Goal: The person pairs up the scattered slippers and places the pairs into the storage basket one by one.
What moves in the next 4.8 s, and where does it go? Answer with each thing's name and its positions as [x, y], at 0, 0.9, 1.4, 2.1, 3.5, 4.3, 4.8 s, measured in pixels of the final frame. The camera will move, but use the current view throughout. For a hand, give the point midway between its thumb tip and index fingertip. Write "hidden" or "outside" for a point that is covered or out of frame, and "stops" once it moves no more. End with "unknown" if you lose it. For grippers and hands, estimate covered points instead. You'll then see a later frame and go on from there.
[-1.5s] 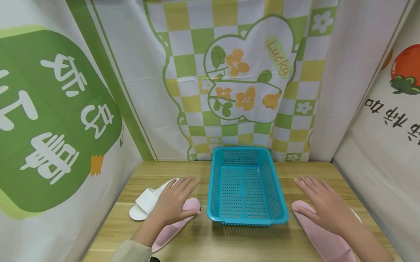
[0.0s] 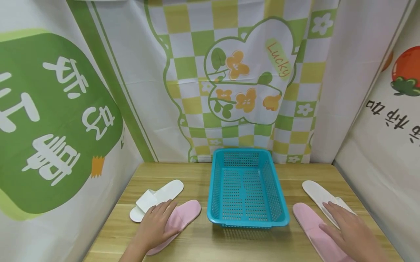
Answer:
left hand: [174, 213] [168, 221] [167, 223] [167, 224] [167, 224] stops
right hand: [313, 213] [317, 226] [316, 230] [313, 235] stops

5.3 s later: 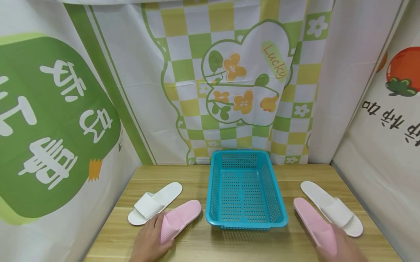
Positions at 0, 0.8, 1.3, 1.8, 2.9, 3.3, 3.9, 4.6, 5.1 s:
pink slipper: [174, 226] [174, 220] [172, 209] [172, 201] [181, 190] [185, 188] [193, 188] [200, 189] [204, 188]
pink slipper: [320, 229] [324, 215] [326, 206] [327, 198] [321, 191] [318, 188] [312, 186] [302, 185] [296, 185]
left hand: [164, 223] [163, 218] [161, 212] [160, 204] [168, 193] [172, 190] [180, 191] [186, 191] [190, 190]
right hand: [316, 233] [321, 220] [325, 213] [328, 207] [322, 198] [320, 197] [314, 195] [306, 194] [299, 195]

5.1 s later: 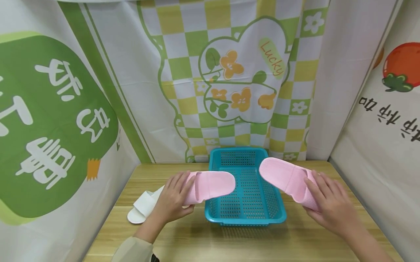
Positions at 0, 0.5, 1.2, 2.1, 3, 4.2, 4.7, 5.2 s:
pink slipper: [203, 186] [208, 185] [218, 187] [223, 188] [226, 190] [229, 193] [231, 194] [233, 194]
pink slipper: [293, 181] [286, 181] [278, 185] [271, 189] [263, 192] [256, 195] stops
left hand: [189, 188] [194, 187] [203, 188] [209, 190] [215, 192] [221, 194] [223, 195] [225, 196]
right hand: [297, 191] [290, 190] [282, 193] [275, 195] [268, 198] [262, 202] [260, 202] [257, 202]

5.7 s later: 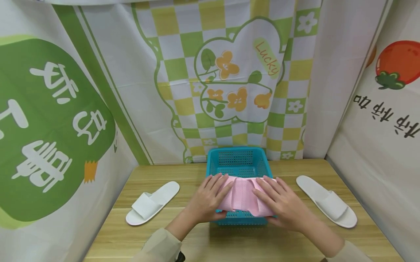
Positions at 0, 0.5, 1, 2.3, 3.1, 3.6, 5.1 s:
right hand: [253, 202] [251, 202] [249, 202] [245, 203] [244, 203] [243, 202] [243, 210]

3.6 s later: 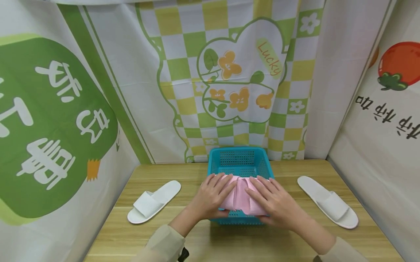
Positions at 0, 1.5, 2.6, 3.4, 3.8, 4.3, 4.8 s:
pink slipper: [236, 194] [236, 198] [237, 196] [236, 192] [238, 189] [240, 185] [242, 179]
pink slipper: [247, 195] [248, 200] [248, 199] [249, 197] [251, 195] [254, 192] [255, 186]
left hand: [227, 195] [226, 198] [227, 196] [223, 195] [219, 194] [215, 195] [211, 199]
right hand: [245, 201] [245, 210] [245, 208] [245, 205] [247, 202] [253, 200] [253, 193]

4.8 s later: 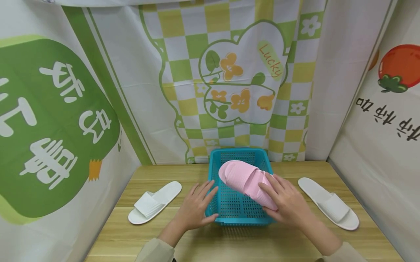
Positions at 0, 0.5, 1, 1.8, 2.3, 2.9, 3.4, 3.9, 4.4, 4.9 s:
pink slipper: [243, 180] [244, 173] [243, 169] [245, 162] [245, 162] [246, 164] [246, 168] [249, 170] [250, 174] [250, 175]
pink slipper: [256, 187] [256, 181] [254, 178] [254, 173] [252, 174] [251, 176] [250, 180] [252, 181] [252, 184] [252, 186]
right hand: [255, 194] [254, 188] [251, 183] [248, 177] [245, 176] [242, 176] [241, 178] [242, 179] stops

